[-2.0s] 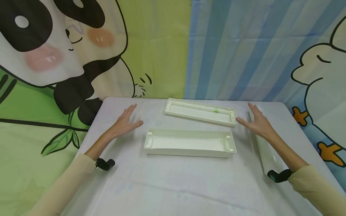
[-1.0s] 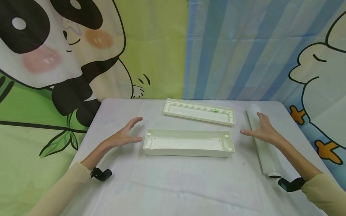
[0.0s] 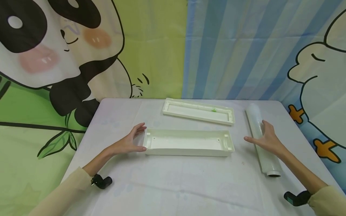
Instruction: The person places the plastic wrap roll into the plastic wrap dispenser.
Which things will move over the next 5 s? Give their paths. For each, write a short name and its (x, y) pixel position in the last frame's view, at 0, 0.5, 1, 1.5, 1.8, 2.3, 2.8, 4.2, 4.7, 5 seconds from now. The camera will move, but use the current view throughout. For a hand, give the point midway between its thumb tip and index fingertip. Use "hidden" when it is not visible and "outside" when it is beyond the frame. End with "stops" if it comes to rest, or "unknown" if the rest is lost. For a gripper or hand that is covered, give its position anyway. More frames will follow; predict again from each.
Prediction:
plastic wrap roll: (262, 139) (262, 139) (262, 139) (262, 139) (262, 139) (262, 139) (262, 139) (260, 138) (258, 135) (259, 128)
left hand: (143, 136) (144, 139) (147, 140) (150, 140) stops
right hand: (254, 129) (255, 135) (257, 140) (259, 145) (261, 145) (265, 146) (266, 146) (265, 145) (265, 146) (267, 142)

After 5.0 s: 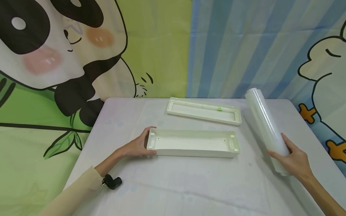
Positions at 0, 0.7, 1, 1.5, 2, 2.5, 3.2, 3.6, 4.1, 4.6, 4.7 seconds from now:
plastic wrap roll: (268, 129) (247, 120) (237, 121) (221, 126) (205, 132) (201, 134) (193, 138) stops
right hand: (276, 143) (263, 139) (260, 136) (247, 133) (232, 138) (224, 137) (209, 138) stops

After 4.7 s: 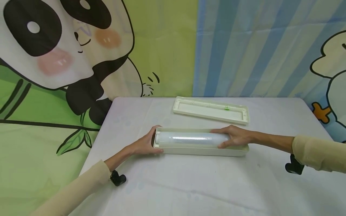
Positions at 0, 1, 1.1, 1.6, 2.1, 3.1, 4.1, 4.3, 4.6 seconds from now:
right hand: (214, 139) (213, 140) (213, 140) (214, 141) (222, 125) (241, 112) (239, 113) stops

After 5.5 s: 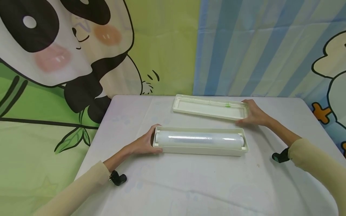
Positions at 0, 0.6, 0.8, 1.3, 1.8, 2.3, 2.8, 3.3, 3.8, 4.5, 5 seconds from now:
white dispenser lid with green label: (211, 107) (211, 103) (209, 102) (205, 106) (200, 109) (197, 111) (197, 109) (198, 111) (198, 111) (201, 109) (201, 109)
left hand: (161, 139) (160, 139) (161, 139) (161, 139) (161, 139) (150, 119) (159, 103) (160, 110) stops
right hand: (240, 112) (240, 109) (240, 109) (237, 111) (233, 112) (230, 113) (230, 111) (230, 111) (231, 110) (236, 96) (235, 100)

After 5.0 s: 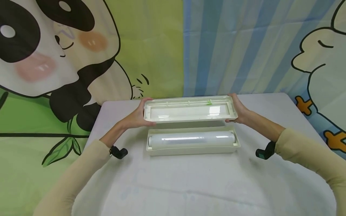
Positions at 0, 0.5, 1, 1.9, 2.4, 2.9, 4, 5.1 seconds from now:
white dispenser lid with green label: (191, 109) (193, 109) (190, 108) (187, 109) (189, 112) (189, 115) (192, 130) (192, 137)
left hand: (152, 112) (155, 103) (152, 101) (146, 100) (147, 110) (149, 113) (155, 138) (155, 148)

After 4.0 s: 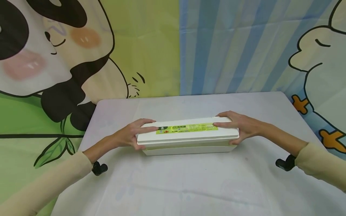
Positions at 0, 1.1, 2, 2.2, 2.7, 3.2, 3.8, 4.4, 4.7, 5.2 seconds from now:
white dispenser lid with green label: (188, 130) (189, 137) stops
left hand: (151, 139) (151, 149) (152, 145) (150, 140) stops
right hand: (221, 134) (221, 145) (222, 138) stops

